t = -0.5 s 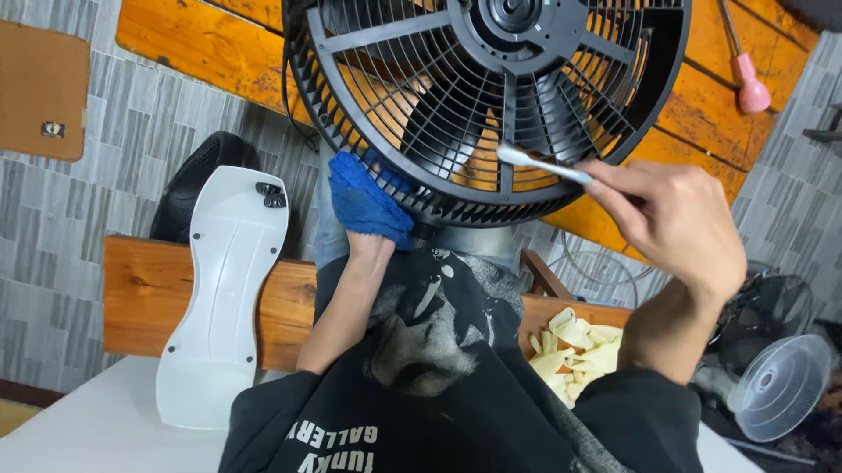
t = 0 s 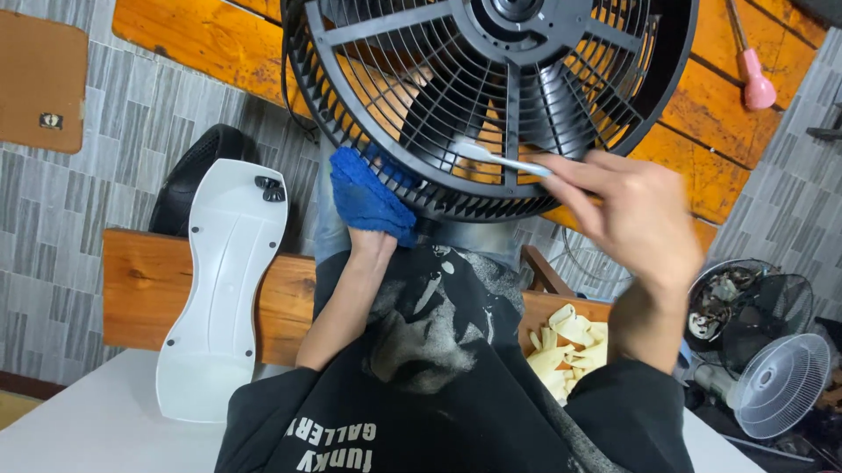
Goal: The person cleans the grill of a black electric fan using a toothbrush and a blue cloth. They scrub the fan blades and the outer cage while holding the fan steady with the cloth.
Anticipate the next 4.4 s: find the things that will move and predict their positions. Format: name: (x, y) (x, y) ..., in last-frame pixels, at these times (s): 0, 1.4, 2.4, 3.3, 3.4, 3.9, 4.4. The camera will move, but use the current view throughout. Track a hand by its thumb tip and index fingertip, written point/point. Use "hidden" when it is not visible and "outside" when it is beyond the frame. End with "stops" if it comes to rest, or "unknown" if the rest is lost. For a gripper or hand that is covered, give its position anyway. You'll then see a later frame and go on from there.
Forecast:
light blue toothbrush: (505, 162) (533, 168) (506, 169) (537, 183) (503, 171) (484, 176) (509, 190)
left hand: (357, 171)/(370, 155) (341, 184)/(352, 171) (370, 190)/(376, 163) (370, 180)/(372, 158) (369, 179)/(367, 152) (365, 183)/(369, 160) (368, 179)/(368, 151)
right hand: (550, 181)/(539, 162) (563, 206)/(561, 192) (555, 184)/(553, 172) (577, 196)/(575, 181) (552, 190)/(550, 175) (535, 195)/(529, 181) (553, 213)/(545, 196)

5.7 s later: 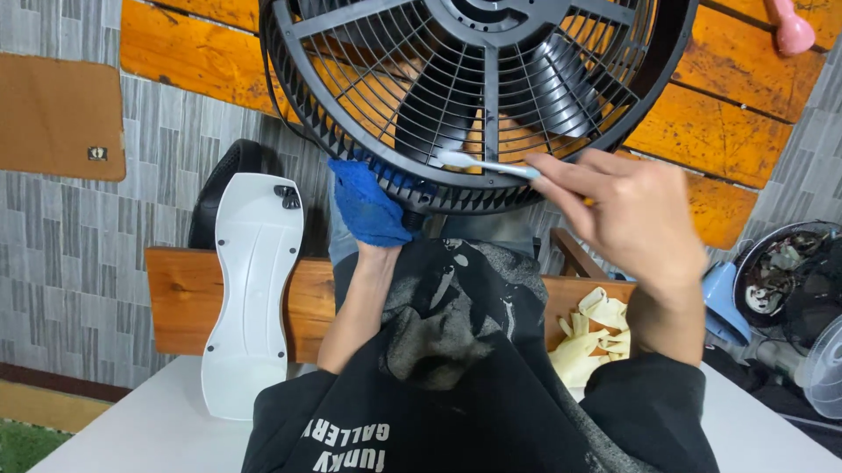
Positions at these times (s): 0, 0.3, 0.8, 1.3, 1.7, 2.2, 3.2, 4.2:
light blue toothbrush: (489, 166) (538, 180) (558, 177) (552, 148) (402, 251) (398, 255) (532, 187) (435, 247)
blue cloth: (368, 204) (387, 217) (414, 226) (385, 219) (337, 242) (353, 247) (368, 222) (411, 257)
left hand: (363, 184)/(357, 155) (383, 191)/(374, 166) (395, 215)/(417, 201) (374, 195)/(383, 178) (358, 168)/(353, 160) (357, 181)/(356, 173) (357, 185)/(360, 175) (360, 218)/(364, 207)
right hand: (540, 181)/(534, 162) (580, 199)/(573, 180) (598, 192)/(593, 173) (588, 170)/(580, 151) (447, 258)/(440, 249) (422, 265)/(414, 252) (559, 209)/(551, 193) (469, 258)/(464, 250)

